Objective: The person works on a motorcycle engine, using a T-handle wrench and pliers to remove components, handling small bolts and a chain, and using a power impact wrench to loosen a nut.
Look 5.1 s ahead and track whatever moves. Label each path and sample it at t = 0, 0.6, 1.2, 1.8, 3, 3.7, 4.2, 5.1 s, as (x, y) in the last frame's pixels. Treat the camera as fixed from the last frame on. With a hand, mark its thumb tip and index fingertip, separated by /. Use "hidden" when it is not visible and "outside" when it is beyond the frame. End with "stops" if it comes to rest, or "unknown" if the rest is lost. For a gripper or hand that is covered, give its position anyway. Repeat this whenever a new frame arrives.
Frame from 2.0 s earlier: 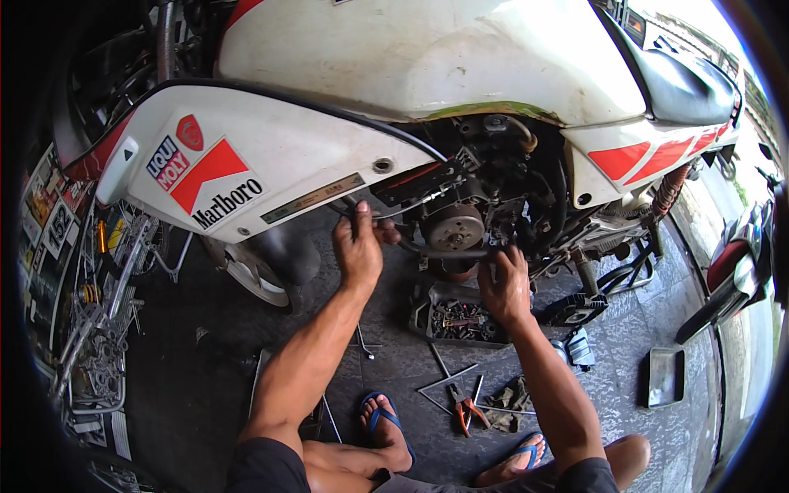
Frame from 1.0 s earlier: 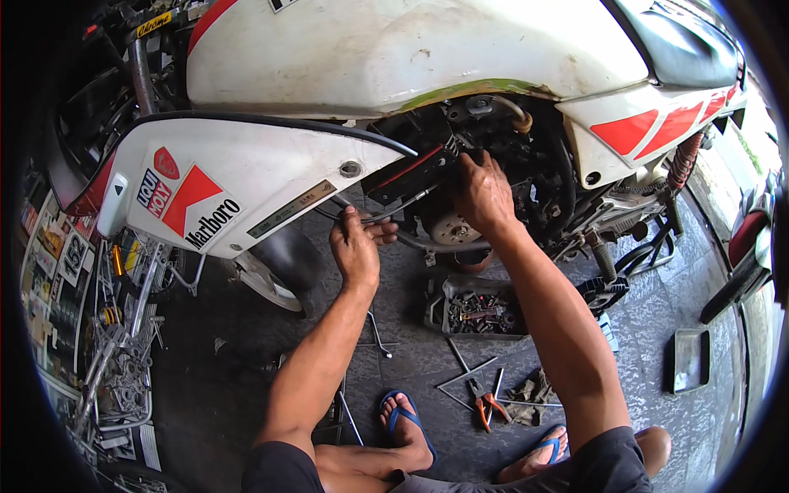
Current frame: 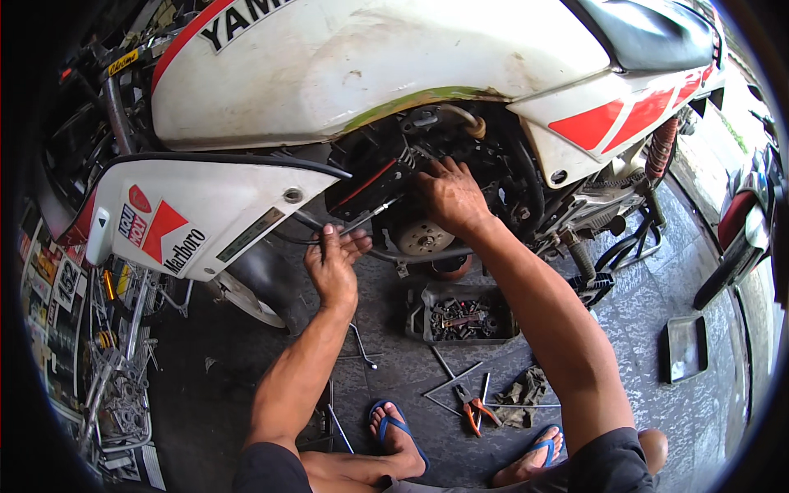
black control cable with metal end: (364, 218) (383, 256) (410, 270) (413, 284) (391, 298) (365, 288) (362, 295) (357, 263)
small dark metal fitting: hidden hidden hidden hidden hidden (410, 319) (407, 324) (438, 350)
left hand: (328, 225)/(340, 230) (368, 236)/(373, 247) (408, 267)/(417, 272) (406, 281)/(418, 286) (378, 299)/(380, 305) unknown
right hand: (427, 192)/(421, 179) (445, 269)/(445, 259) (427, 287)/(433, 286) (430, 304)/(432, 302) (407, 320)/(410, 322) (405, 322)/(406, 329) (400, 325)/(409, 330) (432, 354)/(437, 344)

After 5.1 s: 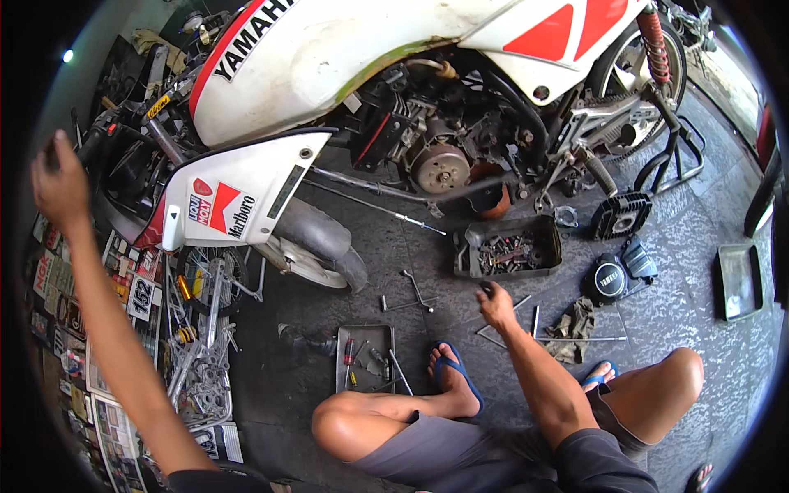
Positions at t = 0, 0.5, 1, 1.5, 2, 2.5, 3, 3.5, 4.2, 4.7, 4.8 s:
black control cable with metal end: (401, 217) (392, 213) (346, 201) hidden hidden hidden hidden hidden hidden hidden hidden
red-handled screwdriver: (349, 355) (349, 355) (349, 355) (349, 355) (349, 355) (349, 355) (349, 355) (351, 355) (354, 355) (443, 319) (457, 322)
small dark metal fitting: (486, 288) (536, 317) (534, 318) (545, 321) (531, 331) (542, 336) (551, 334) (572, 331) (574, 316) (476, 315) (479, 313)
left hand: (65, 132)/(54, 139) (363, 190)/(370, 202) (361, 192)/(362, 193) (369, 206)/(371, 207) (374, 262)/(370, 265) (391, 246)/(386, 250) (379, 264)/(375, 269) (369, 278)/(363, 283) (363, 365)/(354, 366) (451, 331)/(441, 323) (469, 332)/(463, 319)
right hand: (479, 292)/(484, 283) (532, 317)/(532, 316) (528, 316)/(529, 317) (539, 321)/(542, 320) (523, 331)/(529, 331) (526, 337)/(536, 338) (542, 335)/(547, 336) (563, 330)/(572, 327) (566, 320)/(572, 317) (468, 313)/(475, 308) (470, 312)/(476, 309)

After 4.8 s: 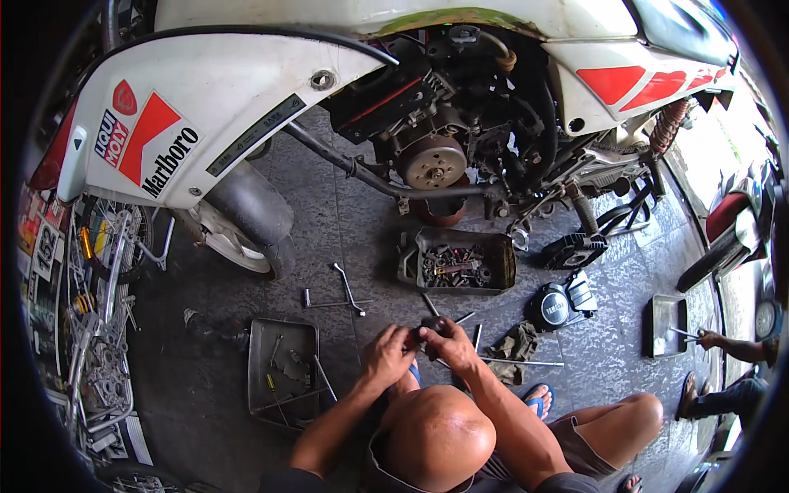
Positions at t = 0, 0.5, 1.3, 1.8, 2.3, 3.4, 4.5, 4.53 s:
red-handled screwdriver: (413, 338) (433, 347) (277, 347) (263, 352) stops
cordless impact wrench: (217, 329) (217, 329) (217, 329) (217, 329) (212, 331) (525, 303) (494, 334) (495, 333)
deep steel socket: hidden hidden hidden hidden hidden hidden (359, 277) (380, 279)
small dark metal fitting: (433, 327) (455, 341) hidden hidden hidden hidden hidden hidden
left hand: (416, 345)/(411, 330) (432, 355)/(431, 338) (279, 357)/(271, 357) (283, 404)/(281, 403) (203, 312)/(202, 330) (286, 390)/(281, 391) (374, 277)/(371, 263) (386, 280)/(381, 264)
right hand: (425, 326)/(426, 321) (447, 341)/(450, 342) (521, 343)/(519, 346) (514, 348)/(513, 350) (514, 339)/(513, 337) (516, 318)/(518, 312) (472, 348)/(478, 335) (473, 351)/(479, 336)

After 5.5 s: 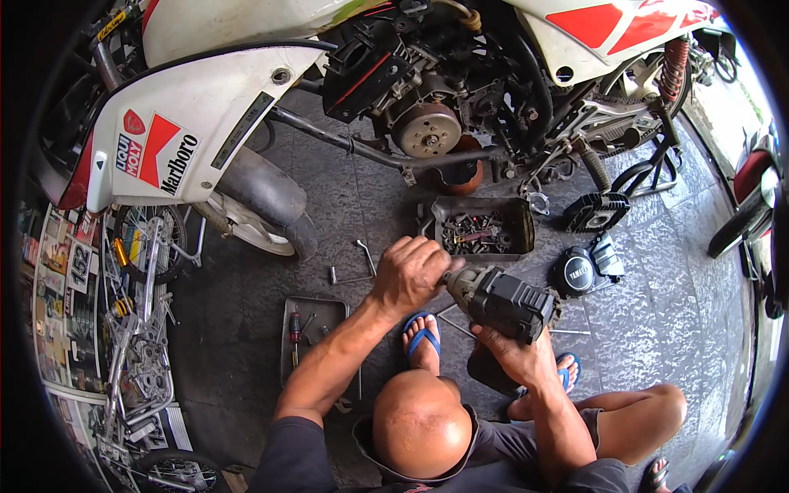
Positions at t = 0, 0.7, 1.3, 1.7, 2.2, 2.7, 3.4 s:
cordless impact wrench: (503, 306) (489, 266) (477, 247) (507, 245) (547, 273) (523, 288) (470, 323)
deep steel socket: (439, 275) (452, 180) (443, 151) (418, 193) (335, 318) (318, 313) (318, 313)
deep steel socket: hidden hidden hidden hidden hidden (336, 369) (379, 268)
left hand: (458, 265)/(441, 266) (450, 181)/(466, 191) (437, 157)/(454, 163) (413, 190)/(435, 194) (334, 318)/(340, 325) (346, 362)/(340, 363) (381, 278)/(395, 275)
right hand: (477, 330)/(486, 310) (460, 277)/(464, 261) (445, 246)/(452, 226) (482, 262)/(488, 245) (520, 291)/(527, 271) (506, 301)/(513, 282) (444, 337)/(453, 305)

